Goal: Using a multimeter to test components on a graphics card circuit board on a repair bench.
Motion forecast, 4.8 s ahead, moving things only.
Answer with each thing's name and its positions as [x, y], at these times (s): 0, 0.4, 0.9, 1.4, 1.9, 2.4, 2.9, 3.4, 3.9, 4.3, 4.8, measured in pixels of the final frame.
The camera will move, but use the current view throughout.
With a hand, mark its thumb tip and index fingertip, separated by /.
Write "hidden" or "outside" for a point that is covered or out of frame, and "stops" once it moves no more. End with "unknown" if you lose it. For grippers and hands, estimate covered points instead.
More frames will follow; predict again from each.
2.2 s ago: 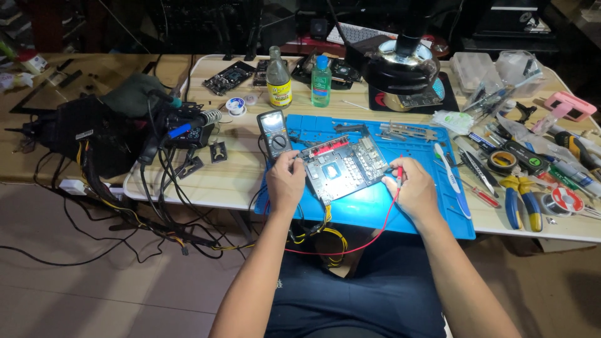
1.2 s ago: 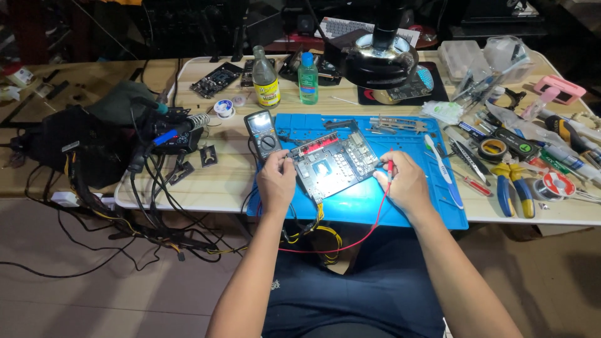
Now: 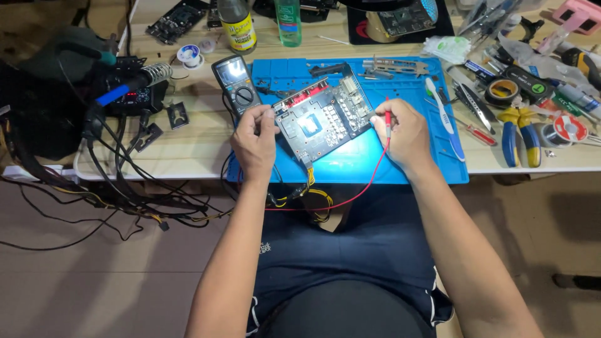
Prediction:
graphics card circuit board: [324, 118] [324, 119] [325, 121] [325, 122] [326, 123] [325, 119] [330, 128] [329, 130] [325, 139] stops
red multimeter probe: [388, 120] [387, 120] [391, 120] [385, 121] [386, 124] [390, 123] [393, 123] [395, 122] [386, 126] [381, 140] [390, 136]
left hand: [269, 113]/[269, 109] [267, 112]/[270, 109] [272, 114]/[276, 112] [270, 115]/[272, 110] [275, 113]/[273, 105] [275, 117]/[269, 106] [281, 136]/[268, 124] [279, 137]/[271, 124] [281, 148]/[272, 143] [274, 147]/[270, 148] [274, 147]/[271, 143]
right hand: [371, 117]/[376, 113] [372, 116]/[374, 114] [375, 115]/[378, 115] [372, 119]/[378, 115] [373, 120]/[378, 119] [374, 115]/[378, 115] [377, 113]/[381, 112] [379, 112]/[381, 112] [372, 123]/[371, 120] [366, 140]/[367, 131] [377, 131]/[376, 129]

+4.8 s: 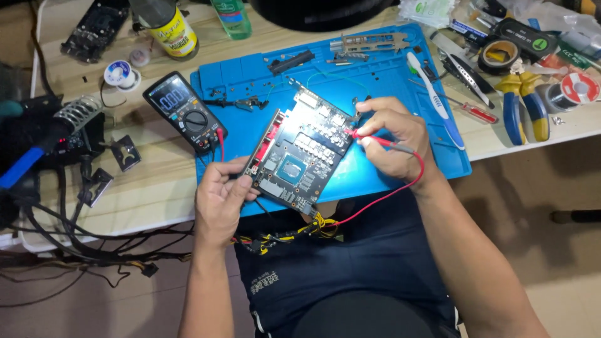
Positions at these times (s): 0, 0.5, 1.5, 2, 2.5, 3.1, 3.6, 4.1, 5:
red multimeter probe: [379, 142] [382, 147] [377, 142] [356, 142] [366, 148] [360, 170] [379, 165] [373, 171] [368, 171]
right hand: [363, 137]/[362, 135] [365, 142]/[365, 142] [360, 138]/[359, 137] [347, 144]/[340, 138] [357, 149]/[352, 145] [349, 171]/[343, 169] [365, 161]/[360, 163] [364, 164]/[360, 172] [357, 166]/[354, 174]

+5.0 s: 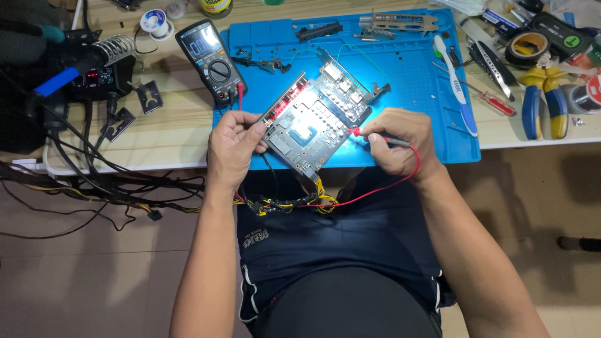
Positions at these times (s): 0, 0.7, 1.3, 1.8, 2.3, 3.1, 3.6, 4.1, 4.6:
red multimeter probe: [377, 136] [373, 141] [385, 130] [368, 140] [361, 149] [358, 149] [357, 149] [354, 152] [362, 152]
right hand: [367, 130]/[363, 138] [363, 134]/[359, 140] [374, 124]/[366, 124] [358, 139]/[355, 129] [350, 146]/[349, 139] [346, 147]/[345, 141] [345, 148]/[344, 142] [347, 150]/[341, 149] [351, 151]/[347, 147]

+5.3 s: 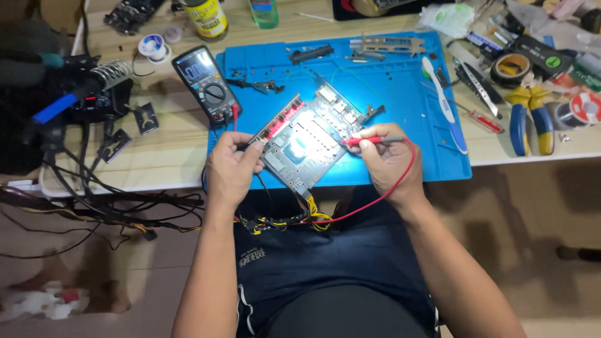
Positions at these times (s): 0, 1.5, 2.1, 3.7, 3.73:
right hand: [362, 140]/[360, 132] [360, 147]/[358, 145] [361, 151]/[357, 148] [366, 134]/[358, 126] [366, 136]/[358, 129]

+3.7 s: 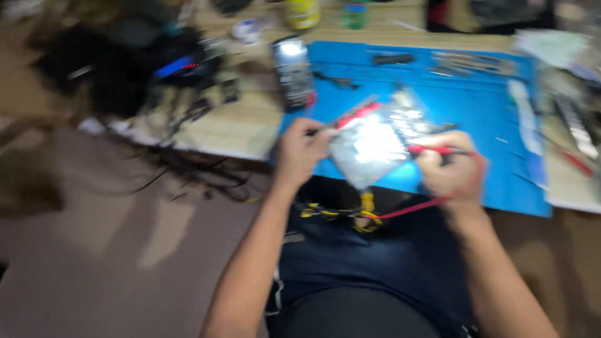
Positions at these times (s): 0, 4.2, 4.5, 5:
red multimeter probe: [437, 150] [452, 149] [466, 121] [444, 119]
left hand: [328, 133]/[322, 129] [224, 243]/[222, 235] [258, 240]/[253, 228] [329, 124]/[320, 112]
right hand: [434, 148]/[428, 140] [441, 144]/[438, 142] [454, 125]/[456, 107] [416, 128]/[430, 111]

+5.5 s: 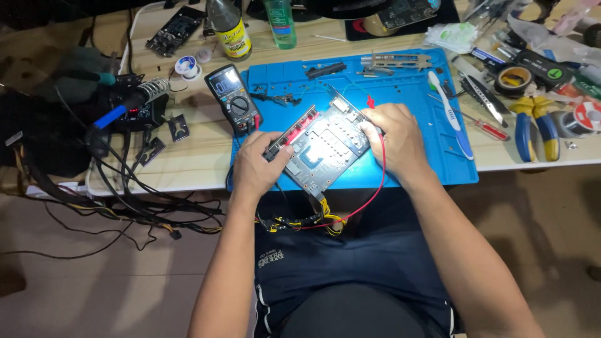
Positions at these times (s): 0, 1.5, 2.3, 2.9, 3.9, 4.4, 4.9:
left hand: [291, 148]/[283, 136] [279, 142]/[286, 145] [274, 143]/[281, 152] [274, 140]/[270, 160] [277, 145]/[282, 147] [278, 143]/[284, 145] [275, 146]/[284, 136]
right hand: [362, 124]/[362, 115] [358, 124]/[360, 108] [363, 123]/[367, 105] stops

